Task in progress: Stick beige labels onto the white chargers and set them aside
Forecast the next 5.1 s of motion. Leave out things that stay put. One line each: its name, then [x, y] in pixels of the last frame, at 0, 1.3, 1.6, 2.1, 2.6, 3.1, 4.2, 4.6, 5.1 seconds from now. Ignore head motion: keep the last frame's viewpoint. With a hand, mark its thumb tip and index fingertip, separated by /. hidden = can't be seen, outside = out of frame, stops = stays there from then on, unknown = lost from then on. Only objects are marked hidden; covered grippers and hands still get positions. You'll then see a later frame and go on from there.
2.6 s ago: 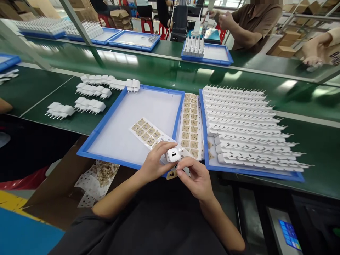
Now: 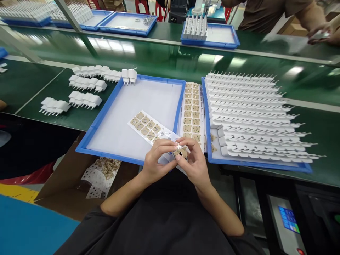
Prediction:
white charger: [180, 149] [177, 150] [173, 147] [148, 97] [140, 74] [139, 77] stops
white sheet of beige labels: [158, 137] [158, 137] [158, 137] [164, 143] [163, 142] [166, 145] [168, 163] [172, 159] [155, 144]
beige label: [181, 153] [184, 171] [217, 141] hidden hidden hidden hidden hidden hidden
beige label: hidden hidden hidden hidden hidden hidden [167, 163] [181, 169] [187, 186]
left hand: [179, 157]/[178, 150] [178, 159]/[174, 146] [173, 154]/[171, 142] [150, 102]/[146, 94] [142, 74]/[137, 67] [157, 122]/[162, 115] [166, 155]/[172, 140] [161, 146]/[165, 129] [233, 152]/[255, 159]
right hand: [177, 155]/[179, 146] [188, 167]/[187, 170] [222, 137]/[222, 135] [194, 150]/[189, 148] [182, 153]/[175, 153] [174, 154]/[170, 151] [172, 162]/[169, 161] [185, 168]/[185, 171] [192, 181]/[191, 184]

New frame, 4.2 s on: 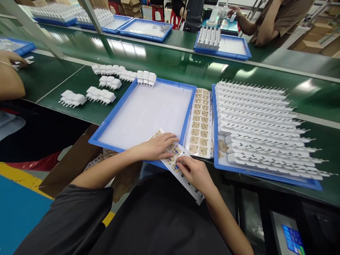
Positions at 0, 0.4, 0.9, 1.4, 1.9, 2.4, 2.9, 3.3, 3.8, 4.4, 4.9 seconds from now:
white charger: hidden hidden hidden [241, 157] [200, 151] [192, 151] [192, 152] [192, 152] [192, 152] [191, 149] [193, 154]
white sheet of beige labels: [176, 163] [179, 160] [165, 143] stops
beige label: [174, 164] [189, 171] [195, 187] [199, 183] [199, 171] [197, 155] [194, 154] [192, 154] [190, 154] [191, 156] [192, 158]
left hand: [174, 156]/[181, 141] [169, 147]/[173, 131] [241, 159]/[263, 169] [231, 160]/[238, 156] [194, 159]/[198, 145] [189, 159]/[194, 145] [190, 159]/[194, 146] [189, 160]/[194, 147] [189, 160]/[192, 147] [191, 158]/[192, 151] [190, 163]/[192, 152]
right hand: [179, 163]/[176, 162] [194, 170]/[192, 173] [200, 183]/[199, 186] [204, 180]/[203, 182] [205, 168]/[207, 169] [204, 152]/[204, 152] [201, 152]/[201, 151] [198, 152]/[199, 152] [199, 151]/[202, 147] [195, 151]/[193, 150] [198, 152]/[197, 147]

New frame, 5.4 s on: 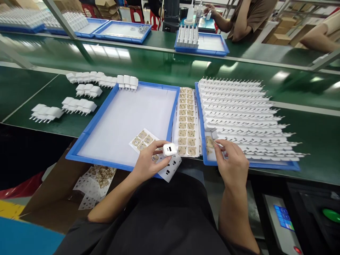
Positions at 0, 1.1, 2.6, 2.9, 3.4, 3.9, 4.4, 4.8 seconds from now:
white charger: [170, 149] [141, 81] [140, 84] stops
white charger: hidden hidden hidden hidden hidden [225, 143] [189, 149] [180, 151]
white sheet of beige labels: [151, 149] [149, 154] [146, 166] [147, 164] [149, 148] stops
beige label: hidden hidden [164, 158] [164, 160] [183, 173] [195, 171] [189, 169] [180, 171]
left hand: [169, 156]/[169, 145] [144, 82]/[138, 78] [166, 153]/[169, 146] [163, 150]/[166, 143] [179, 128]/[182, 123] [223, 148]/[226, 143] [187, 150]/[185, 141] [179, 160]/[181, 144]
right hand: [216, 146]/[215, 143] [168, 162]/[163, 161] [167, 157]/[164, 155] [169, 161]/[168, 163] [189, 170]/[189, 172] [200, 171]/[201, 174] [196, 166]/[199, 167] [186, 166]/[188, 167]

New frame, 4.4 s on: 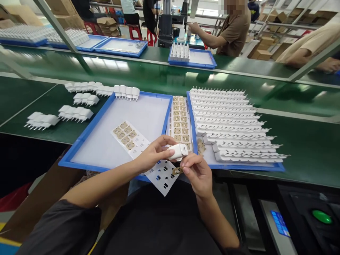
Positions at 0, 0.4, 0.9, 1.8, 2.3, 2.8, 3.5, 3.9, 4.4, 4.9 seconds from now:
white charger: [178, 152] [167, 153] [167, 156] [166, 155] [166, 151] [167, 152] [167, 153] [159, 147] [137, 98] [141, 91]
beige label: [177, 170] [169, 172] [174, 159] [172, 159] [171, 157] [173, 160] [176, 164] [202, 146] hidden hidden
left hand: [175, 152]/[175, 145] [170, 162]/[171, 147] [170, 167]/[173, 151] [171, 166]/[173, 151] [173, 164]/[171, 154] [174, 164]/[174, 158] [170, 163]/[169, 150] [156, 153]/[159, 143] [143, 102]/[137, 97] [144, 93]/[140, 87]
right hand: [184, 167]/[186, 167] [175, 167]/[177, 168] [180, 155]/[181, 154] [176, 156]/[179, 155] [177, 154]/[177, 148] [176, 154]/[176, 153] [182, 165]/[181, 165] [206, 151]/[204, 145] [165, 163]/[159, 161] [166, 161]/[160, 159]

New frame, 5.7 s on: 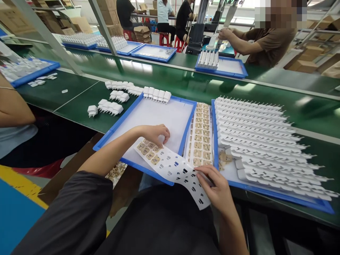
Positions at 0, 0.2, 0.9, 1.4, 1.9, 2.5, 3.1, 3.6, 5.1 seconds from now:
white sheet of beige labels: [173, 167] [178, 173] [157, 169] [155, 167] [161, 163] [164, 166] [163, 162] [172, 163] [174, 180]
beige label: hidden hidden hidden hidden hidden hidden hidden [174, 157] [185, 159]
left hand: [163, 149]/[163, 146] [163, 150]/[170, 145] [158, 161]/[164, 155] [161, 168]/[172, 161] [163, 162]/[174, 157] [168, 163]/[179, 158] [171, 158]/[177, 153] [170, 157]/[165, 155] [180, 165]/[183, 157]
right hand: [199, 174]/[195, 170] [204, 182]/[200, 178] [173, 183]/[169, 179] [167, 172]/[163, 167] [176, 171]/[173, 172] [178, 173]/[177, 163] [181, 166]/[171, 157] [178, 160]/[176, 144] [188, 163]/[188, 150]

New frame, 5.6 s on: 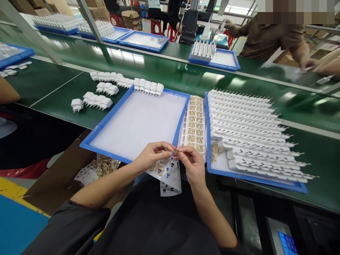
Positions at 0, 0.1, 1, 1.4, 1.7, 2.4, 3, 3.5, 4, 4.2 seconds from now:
white charger: hidden hidden hidden [221, 136] [209, 141] [181, 152] [179, 155] [177, 152] [180, 155] [180, 155]
white sheet of beige labels: [167, 173] [167, 173] [158, 152] [151, 143] stops
beige label: [176, 150] [176, 150] [192, 172] [195, 178] [203, 177] [182, 167] [188, 156] [181, 167] [182, 157] [182, 158]
left hand: [174, 154]/[172, 152] [174, 152]/[174, 151] [148, 132]/[145, 129] [208, 139]/[210, 129] [228, 148]/[231, 143] [179, 155]/[180, 148] [176, 162]/[179, 148] [181, 161]/[183, 138] [180, 167]/[181, 150] [180, 167]/[182, 149]
right hand: [180, 154]/[179, 152] [180, 154]/[180, 151] [200, 175]/[198, 176] [204, 182]/[202, 184] [212, 181]/[210, 182] [189, 165]/[190, 166] [194, 154]/[194, 154] [188, 160]/[186, 162] [188, 154]/[188, 155] [187, 155]/[188, 156]

